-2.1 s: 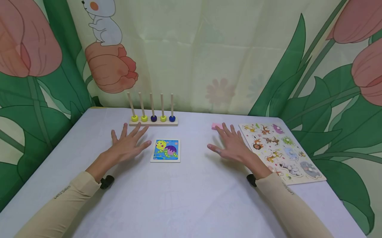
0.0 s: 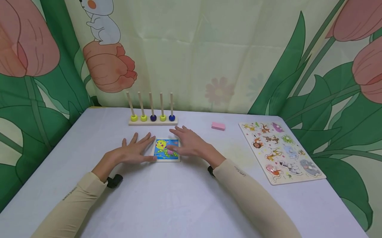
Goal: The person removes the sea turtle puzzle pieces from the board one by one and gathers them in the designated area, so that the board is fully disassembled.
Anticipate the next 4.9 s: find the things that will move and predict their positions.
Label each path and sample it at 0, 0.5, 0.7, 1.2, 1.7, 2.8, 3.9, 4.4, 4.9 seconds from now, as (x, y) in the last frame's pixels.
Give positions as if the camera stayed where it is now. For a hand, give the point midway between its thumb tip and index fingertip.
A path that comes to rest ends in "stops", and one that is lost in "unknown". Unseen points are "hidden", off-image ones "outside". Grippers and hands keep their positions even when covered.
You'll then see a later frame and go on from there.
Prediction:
right hand: (170, 139) (163, 142) stops

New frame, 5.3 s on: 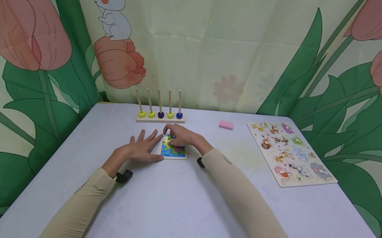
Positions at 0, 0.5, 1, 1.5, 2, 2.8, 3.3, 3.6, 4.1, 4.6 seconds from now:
yellow turtle head puzzle piece: (167, 139) (167, 140) (167, 140) (169, 137) (181, 138) (196, 142) (197, 142) (197, 142) (197, 142) hidden
right hand: (168, 140) (167, 140) (167, 139) (168, 138) (182, 138) (198, 142) (199, 143) (199, 142) (197, 141) (185, 141)

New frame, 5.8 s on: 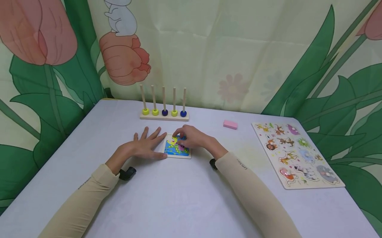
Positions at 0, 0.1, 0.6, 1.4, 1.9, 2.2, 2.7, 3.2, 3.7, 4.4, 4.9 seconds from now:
blue and yellow puzzle piece: (178, 139) (178, 139) (178, 139) (178, 138) (179, 138) (179, 138) (180, 137) (192, 137) (206, 138) (212, 141) (212, 141)
right hand: (176, 141) (176, 141) (176, 141) (177, 139) (177, 139) (178, 139) (180, 138) (192, 138) (204, 139) (212, 143) (212, 143)

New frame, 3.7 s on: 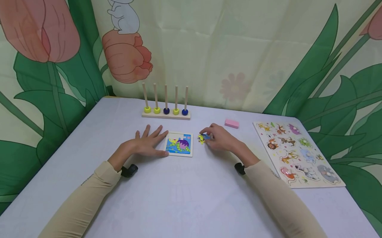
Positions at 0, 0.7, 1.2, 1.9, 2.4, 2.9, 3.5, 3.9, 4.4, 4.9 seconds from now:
right hand: (205, 138) (214, 142) (213, 142) (214, 142) (214, 142) (209, 139) (189, 141) stops

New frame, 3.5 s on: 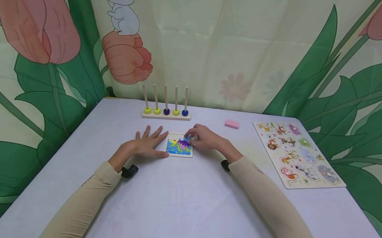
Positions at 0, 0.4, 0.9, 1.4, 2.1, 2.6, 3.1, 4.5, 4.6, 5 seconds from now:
blue corner puzzle piece: (187, 139) (187, 139) (187, 139) (189, 138) (188, 138) (187, 136) (191, 137) (225, 142) stops
right hand: (189, 141) (187, 142) (188, 142) (188, 142) (188, 139) (189, 138) (194, 137) (228, 142) stops

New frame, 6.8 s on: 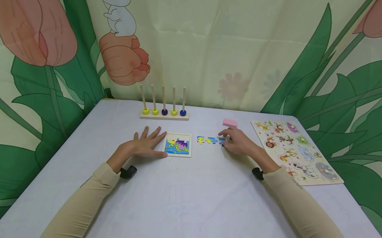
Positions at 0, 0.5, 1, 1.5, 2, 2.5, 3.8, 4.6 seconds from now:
right hand: (223, 139) (210, 140) (193, 141) (179, 142) (174, 143) stops

